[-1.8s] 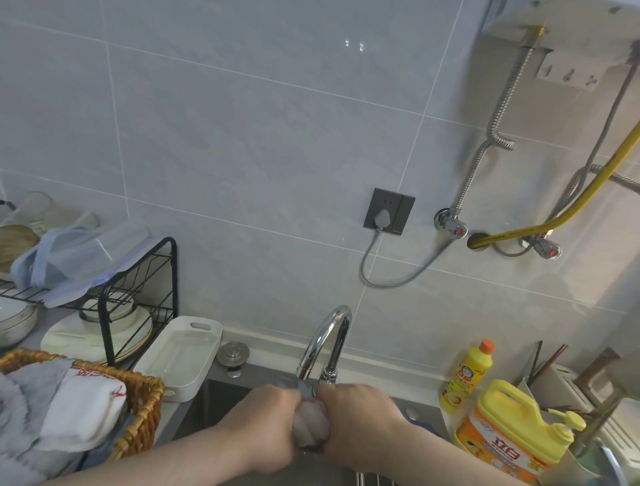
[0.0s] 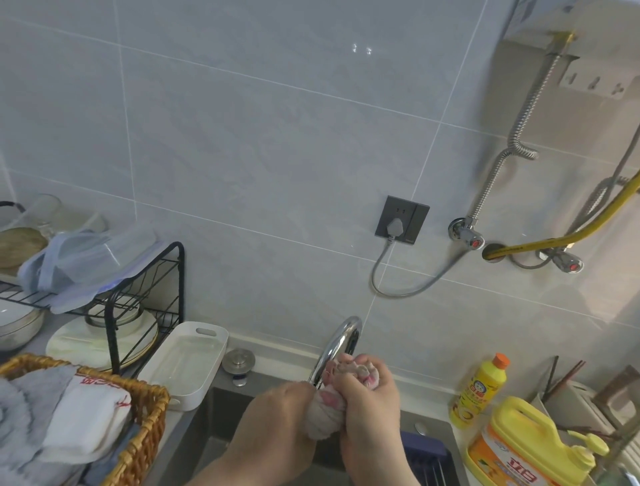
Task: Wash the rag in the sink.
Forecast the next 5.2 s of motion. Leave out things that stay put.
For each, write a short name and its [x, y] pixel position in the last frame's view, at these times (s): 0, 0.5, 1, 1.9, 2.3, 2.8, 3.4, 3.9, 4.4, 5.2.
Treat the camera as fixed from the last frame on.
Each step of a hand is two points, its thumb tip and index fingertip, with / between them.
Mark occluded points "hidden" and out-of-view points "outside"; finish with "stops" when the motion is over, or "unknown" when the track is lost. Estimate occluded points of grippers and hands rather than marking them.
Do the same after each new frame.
pink and white striped rag: [331, 405] [340, 417] [337, 447] [326, 453] outside outside outside outside outside outside
right hand: [337, 384]/[346, 369] [333, 391]/[344, 372] [339, 407]/[341, 387] [350, 458]/[356, 428] [329, 485]/[323, 451] outside outside outside outside outside

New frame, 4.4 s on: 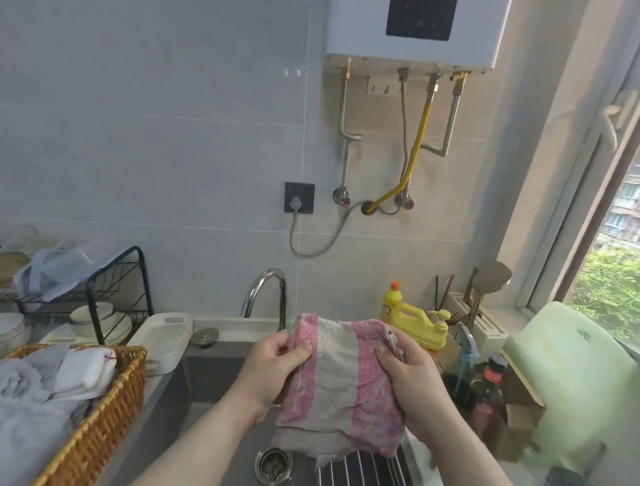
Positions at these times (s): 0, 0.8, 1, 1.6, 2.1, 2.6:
pink and white striped rag: [339, 386] outside outside outside stops
left hand: [310, 346]/[312, 347] outside outside outside outside/[354, 482] outside
right hand: [375, 347]/[365, 329] outside outside outside outside outside

